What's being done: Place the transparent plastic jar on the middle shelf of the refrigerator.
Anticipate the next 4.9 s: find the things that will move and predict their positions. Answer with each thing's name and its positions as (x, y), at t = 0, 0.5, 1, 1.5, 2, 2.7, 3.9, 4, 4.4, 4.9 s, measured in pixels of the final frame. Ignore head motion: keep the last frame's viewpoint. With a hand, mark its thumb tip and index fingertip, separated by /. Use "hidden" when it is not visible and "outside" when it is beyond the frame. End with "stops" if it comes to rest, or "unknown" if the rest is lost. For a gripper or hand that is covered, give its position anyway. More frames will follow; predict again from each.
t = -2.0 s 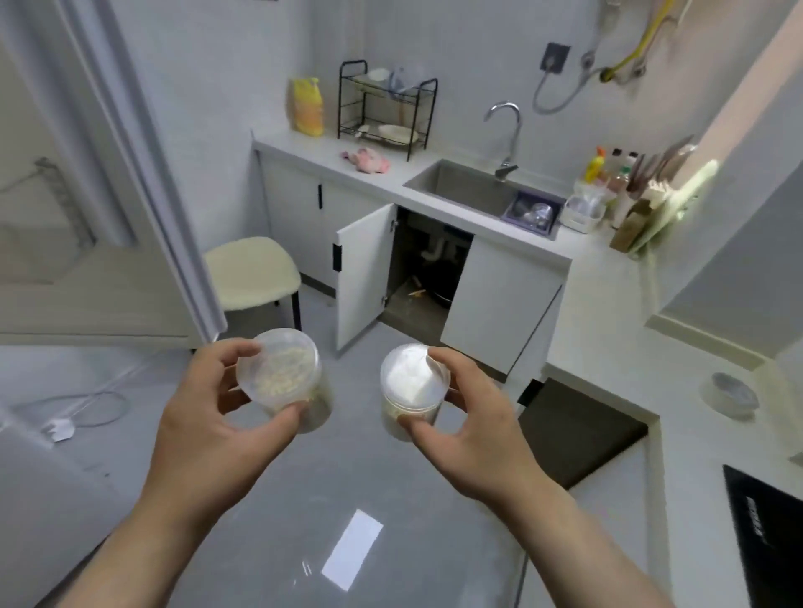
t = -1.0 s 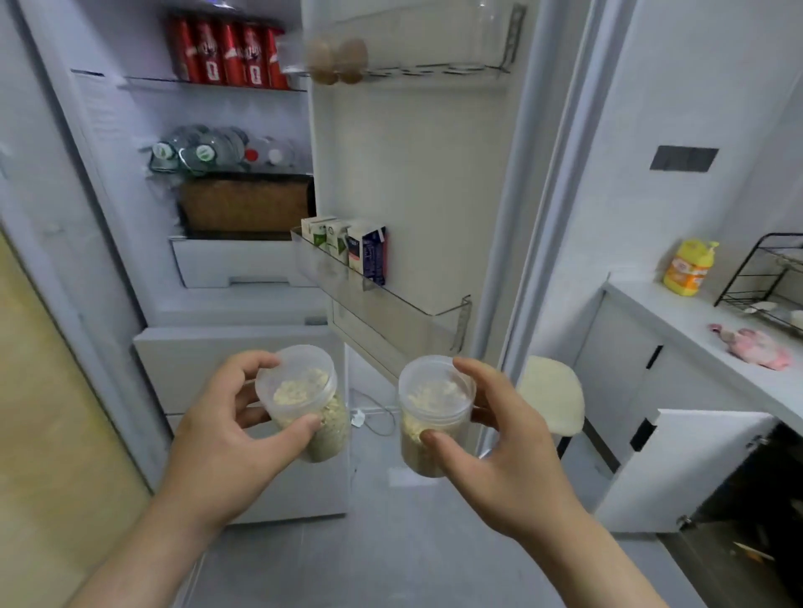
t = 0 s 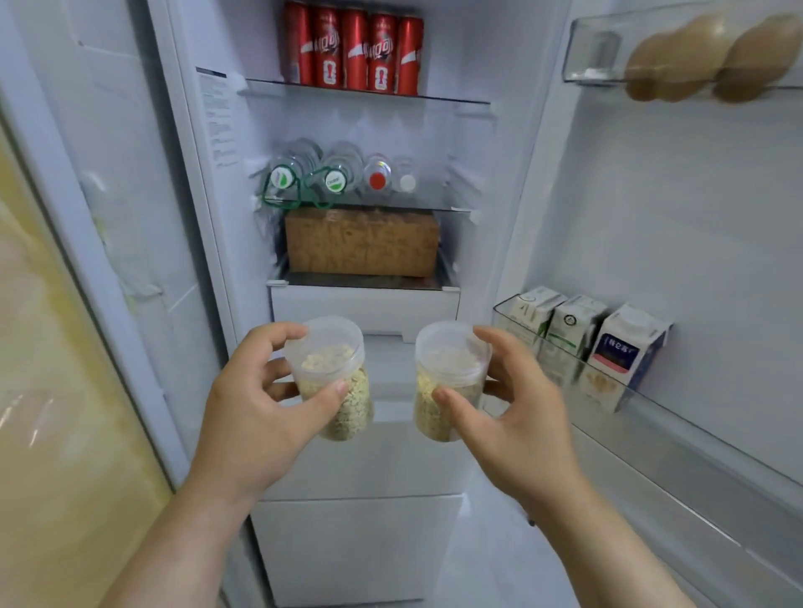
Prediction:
clear plastic jar of oats: (331, 379) (377, 225) (415, 165) (426, 163) (433, 159) (432, 159) hidden hidden hidden hidden
clear plastic jar of oats: (449, 381) (447, 252) (454, 183) (439, 179) (440, 173) (433, 174) (425, 165) (425, 166) (426, 166) (424, 159)
left hand: (350, 393)/(317, 339) (384, 231)/(373, 183) (426, 148)/(416, 111) (433, 152)/(434, 120) (439, 144)/(440, 126) (430, 162)/(441, 139) (408, 172)/(411, 165) stops
right hand: (432, 397)/(464, 330) (430, 257)/(456, 214) (437, 175)/(462, 156) (421, 162)/(455, 145) (431, 155)/(458, 140) (435, 174)/(440, 145) (430, 166)/(438, 145) (434, 164)/(438, 144) (435, 164)/(438, 142) (431, 156)/(439, 135)

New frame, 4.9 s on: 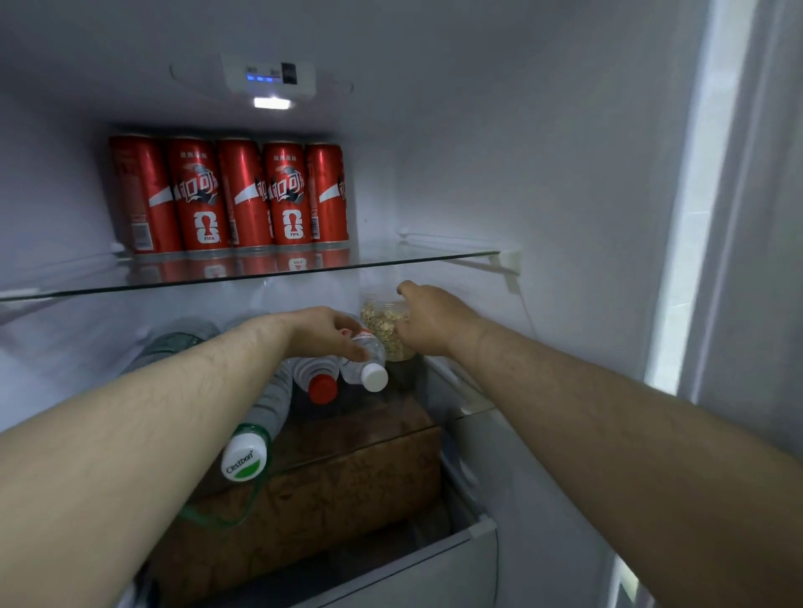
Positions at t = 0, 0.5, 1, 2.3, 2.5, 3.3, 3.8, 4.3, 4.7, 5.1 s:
left hand: (371, 354)/(368, 332) (347, 351)/(338, 325) (303, 401)/(289, 342) unknown
right hand: (398, 323)/(399, 288) (420, 350)/(417, 329) (388, 378)/(374, 334) unknown

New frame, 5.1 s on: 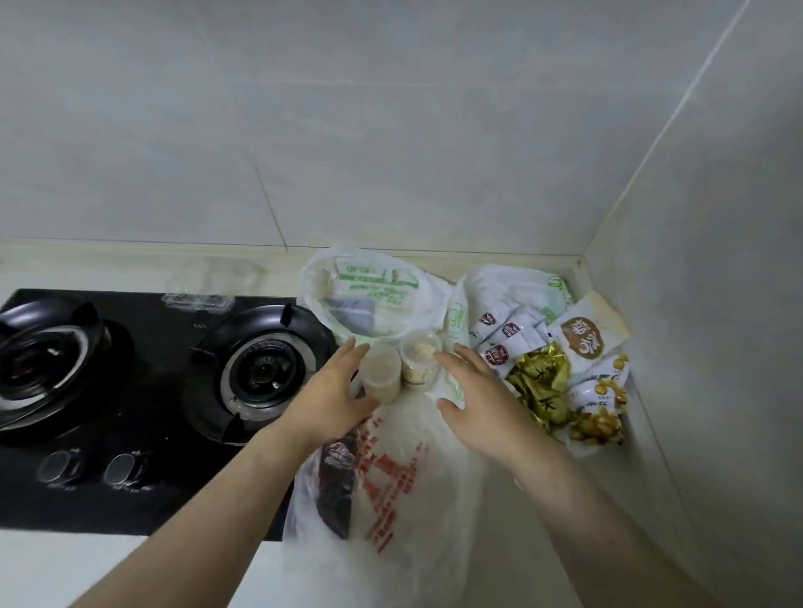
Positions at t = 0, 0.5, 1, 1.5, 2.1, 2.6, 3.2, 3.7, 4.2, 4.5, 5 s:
clear plastic jar of oats: (380, 372) (383, 376) (349, 388) (142, 495) hidden hidden hidden hidden hidden hidden hidden
clear oat jar with dark band: (420, 359) (419, 357) (416, 352) (236, 417) hidden hidden hidden hidden hidden hidden hidden
left hand: (382, 397)/(370, 339) (391, 389)/(378, 353) (370, 394)/(328, 344) (140, 519)/(58, 501) unknown
right hand: (438, 396)/(434, 348) (425, 376)/(429, 319) (406, 368)/(417, 321) (211, 451)/(196, 388) unknown

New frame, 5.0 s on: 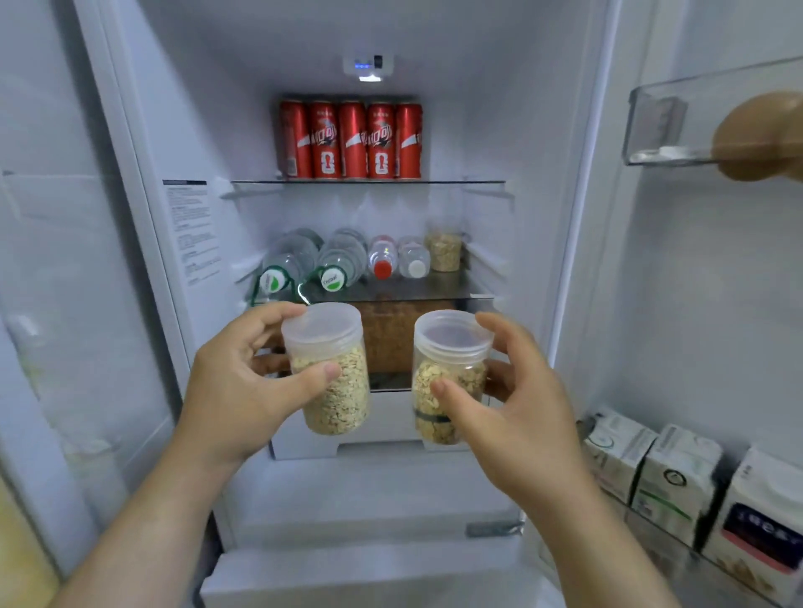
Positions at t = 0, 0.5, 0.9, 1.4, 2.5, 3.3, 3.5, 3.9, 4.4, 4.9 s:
clear plastic jar of oats: (330, 369) (408, 272) (443, 256) stops
clear oat jar with dark band: (449, 377) (448, 296) (458, 278) (458, 272) (459, 270) (460, 261) (459, 262) (454, 262) (463, 262) (463, 262)
left hand: (338, 375)/(315, 309) (418, 265)/(401, 228) (457, 239)/(443, 217) (459, 244)/(450, 226) (420, 216)/(430, 208) (428, 290)/(411, 294) (426, 290)/(412, 293) (427, 291)/(411, 295) (423, 295)/(416, 292) (370, 374)/(353, 320)
right hand: (429, 383)/(463, 327) (435, 300)/(460, 244) (447, 274)/(472, 236) (444, 260)/(472, 225) (458, 256)/(475, 228) (465, 268)/(467, 229) (465, 268)/(467, 229) (463, 269)/(468, 222) (443, 312)/(457, 278) (414, 364)/(420, 318)

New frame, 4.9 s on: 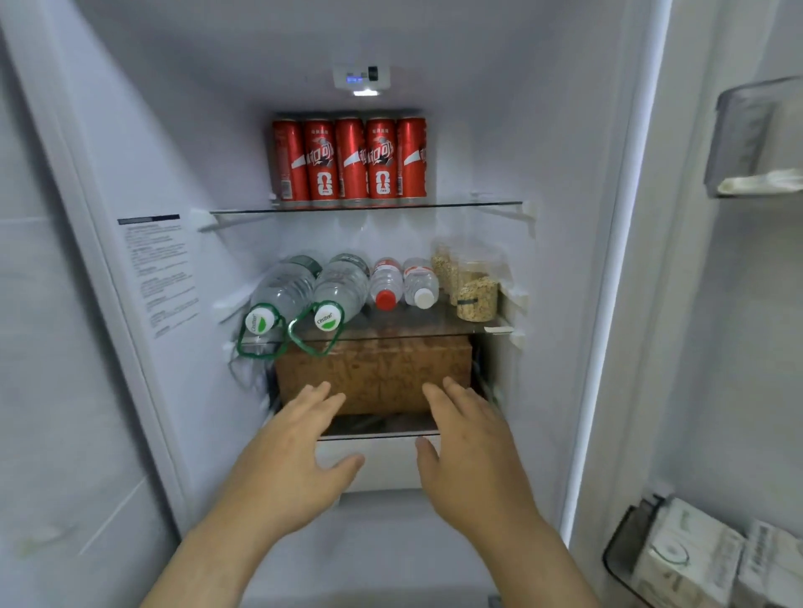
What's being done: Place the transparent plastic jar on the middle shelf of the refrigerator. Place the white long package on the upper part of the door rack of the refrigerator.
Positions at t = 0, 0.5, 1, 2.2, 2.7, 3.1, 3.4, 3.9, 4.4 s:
left hand: (366, 443)/(347, 373) (353, 543)/(333, 437) outside unknown
right hand: (419, 428)/(426, 370) (456, 527)/(456, 444) outside unknown

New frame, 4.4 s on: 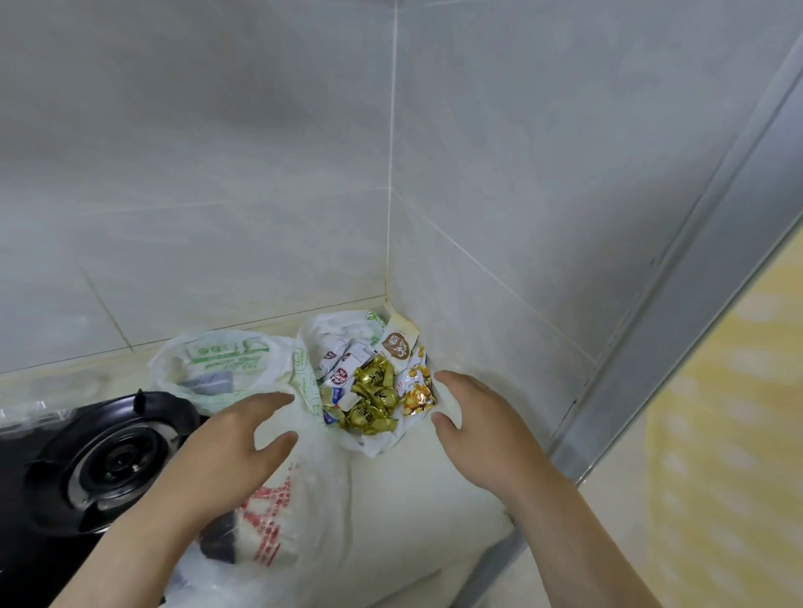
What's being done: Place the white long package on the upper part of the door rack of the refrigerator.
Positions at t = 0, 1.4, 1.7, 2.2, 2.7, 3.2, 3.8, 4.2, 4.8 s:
bunch of long white sachets: (331, 357) (332, 348) (331, 360) (331, 361) (329, 356) (326, 353) (322, 355) (315, 331) (313, 339)
long white sachet with brown logo: (341, 374) (341, 374) (342, 372) (340, 376) (346, 347) (350, 362) (344, 373) (343, 348) (357, 338)
left hand: (294, 430)/(295, 387) (333, 355)/(329, 361) (337, 359)/(333, 362) (338, 358)/(337, 360) (339, 360)/(341, 353) (334, 352)/(333, 341) (329, 337)/(336, 341) (321, 319)/(327, 325) (318, 315)/(329, 330)
right hand: (434, 403)/(433, 362) (345, 357)/(349, 358) (351, 360)/(352, 357) (349, 354)/(355, 353) (348, 331)/(349, 333) (349, 345)/(361, 352) (342, 355)/(356, 354) (347, 330)/(348, 326) (360, 314)/(357, 318)

